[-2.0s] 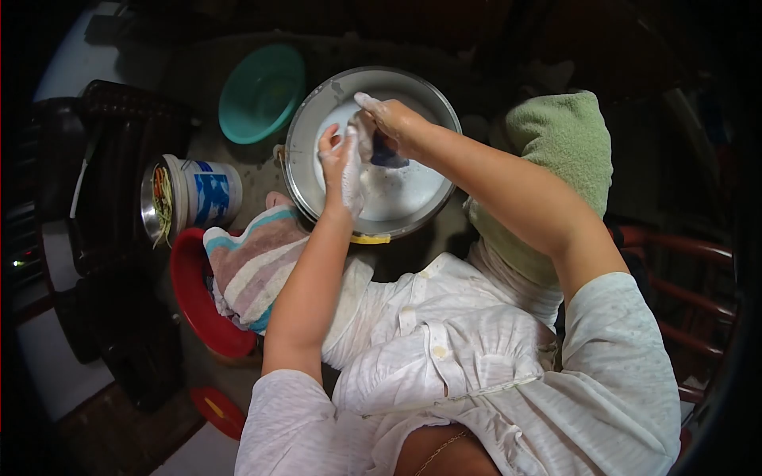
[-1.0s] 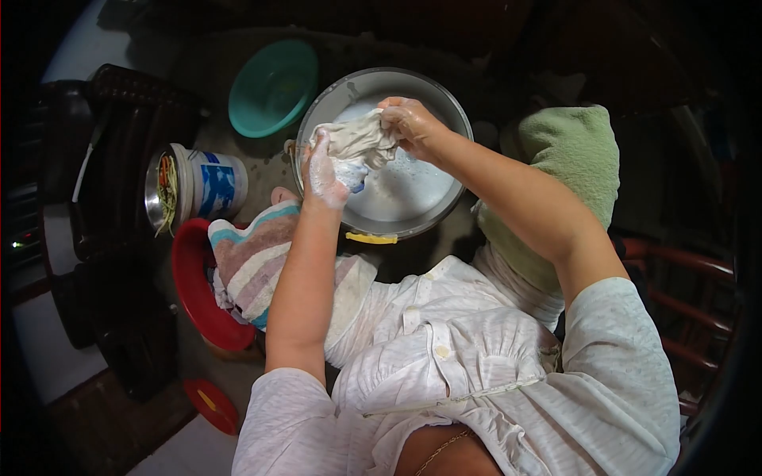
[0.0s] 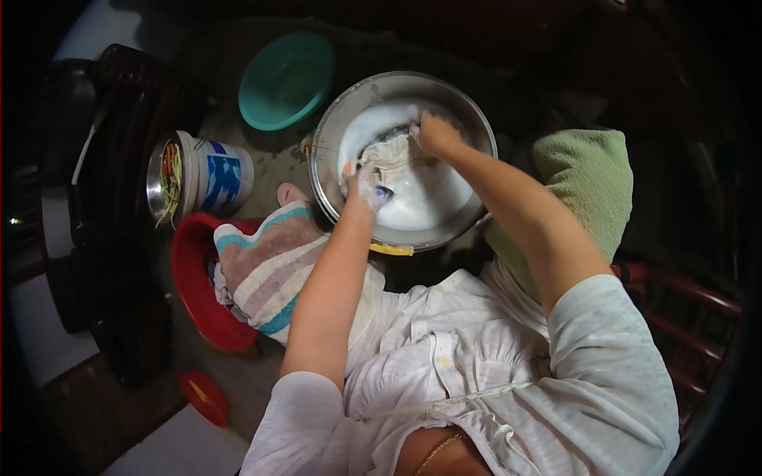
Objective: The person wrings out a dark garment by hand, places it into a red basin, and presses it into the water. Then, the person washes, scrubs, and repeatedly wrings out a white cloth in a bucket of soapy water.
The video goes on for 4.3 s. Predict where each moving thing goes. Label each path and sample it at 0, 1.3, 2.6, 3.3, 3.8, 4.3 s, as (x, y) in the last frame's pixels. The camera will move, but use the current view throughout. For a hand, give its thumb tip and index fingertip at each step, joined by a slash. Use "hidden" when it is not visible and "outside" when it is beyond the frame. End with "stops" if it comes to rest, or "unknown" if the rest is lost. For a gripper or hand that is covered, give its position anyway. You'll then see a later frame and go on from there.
white cloth with blue patch: (387, 159) (381, 162) (394, 160) (403, 147) (379, 178) (382, 167)
left hand: (372, 160)/(360, 162) (369, 146)/(390, 140) (371, 148)/(389, 144) (365, 140)/(369, 145) (366, 160)/(384, 157) (375, 155)/(396, 149)
right hand: (411, 125)/(424, 121) (363, 166)/(375, 172) (358, 180)/(368, 176) (419, 145)/(410, 138) (360, 206)/(371, 200) (375, 168)/(386, 168)

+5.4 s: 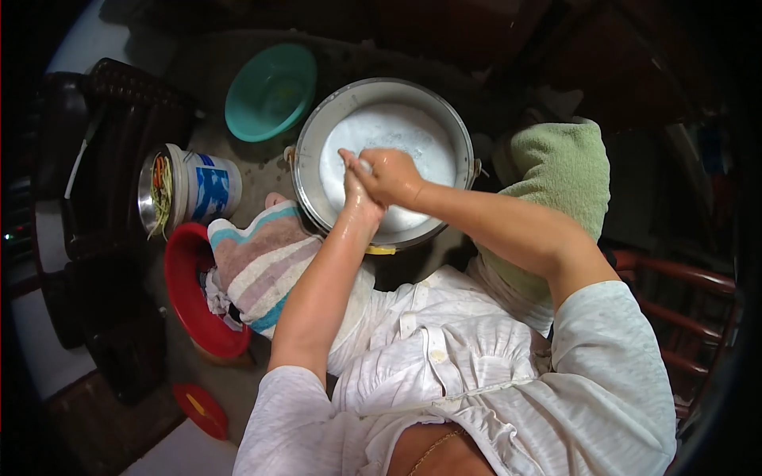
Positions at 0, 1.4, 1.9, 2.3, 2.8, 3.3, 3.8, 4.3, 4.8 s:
white cloth with blue patch: (367, 168) (392, 175) (380, 163) (386, 187) (388, 186) (371, 154) (376, 151) (356, 156) (370, 154)
left hand: (341, 152)/(376, 150) (382, 144)/(400, 148) (351, 145)/(357, 146) (354, 141)/(375, 144) (362, 147)/(380, 153) (345, 148)/(342, 143) (365, 148)/(389, 150) (351, 147)/(361, 144) (340, 153)/(362, 144)
right hand: (352, 164)/(367, 170) (386, 112)/(389, 132) (372, 126)/(373, 134) (354, 146)/(367, 155) (366, 134)/(379, 147) (387, 138)/(379, 135) (385, 133)/(372, 127) (359, 155)/(354, 156) (344, 157)/(359, 167)

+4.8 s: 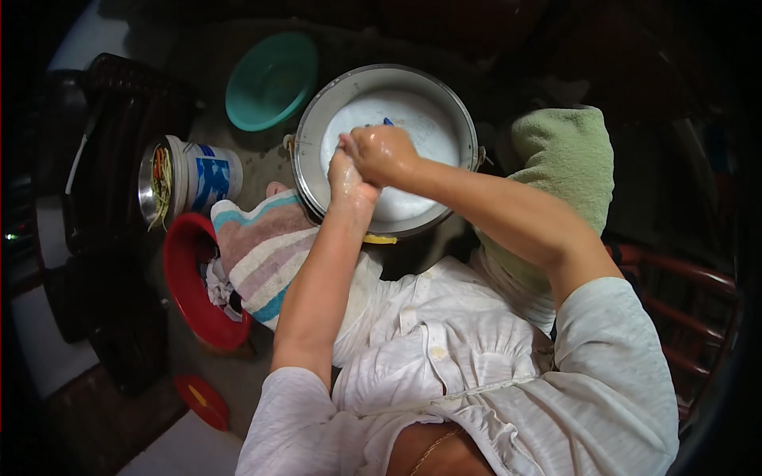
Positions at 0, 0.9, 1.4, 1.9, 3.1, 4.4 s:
white cloth with blue patch: (371, 138) (355, 140) (360, 139) (367, 147) (378, 140) (376, 119)
left hand: (341, 137)/(363, 128) (341, 136)/(361, 129) (347, 133)/(374, 127) (326, 126)/(341, 114) (358, 130)/(356, 123) (322, 128)/(313, 118)
right hand: (345, 140)/(361, 151) (339, 165)/(352, 165) (338, 167)/(356, 174) (381, 129)/(368, 132) (376, 135)/(374, 137) (415, 91)/(398, 76)

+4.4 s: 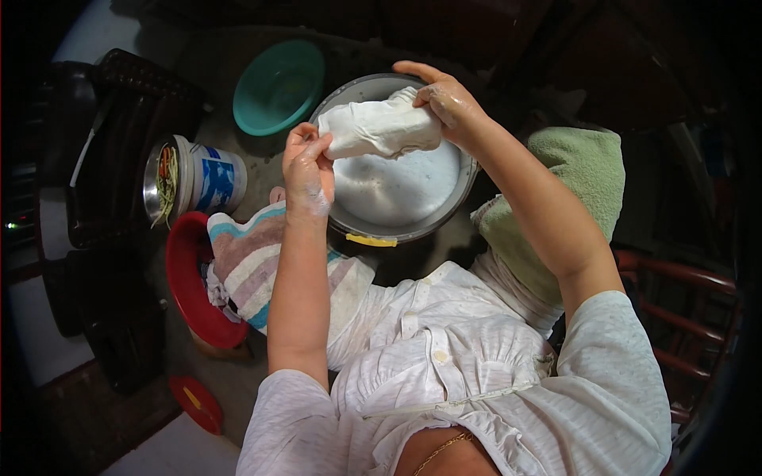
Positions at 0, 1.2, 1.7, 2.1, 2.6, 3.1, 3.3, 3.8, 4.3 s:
white cloth with blue patch: (379, 127) (376, 147) (375, 174) (379, 175) (353, 163) (347, 187) (379, 180) (384, 175) (366, 160)
left hand: (322, 135)/(314, 124) (333, 131)/(351, 127) (346, 134)/(367, 128) (351, 135)/(379, 130) (342, 142)/(369, 137) (349, 139)/(379, 144) (350, 136)/(375, 131) (337, 136)/(360, 148) (314, 129)/(335, 134)
right hand: (420, 99)/(403, 82) (379, 114)/(374, 106) (357, 142)/(367, 141) (358, 135)/(371, 143) (344, 149)/(361, 156) (344, 181)/(353, 180) (350, 135)/(365, 146) (364, 118)/(373, 135) (375, 137)/(363, 129)

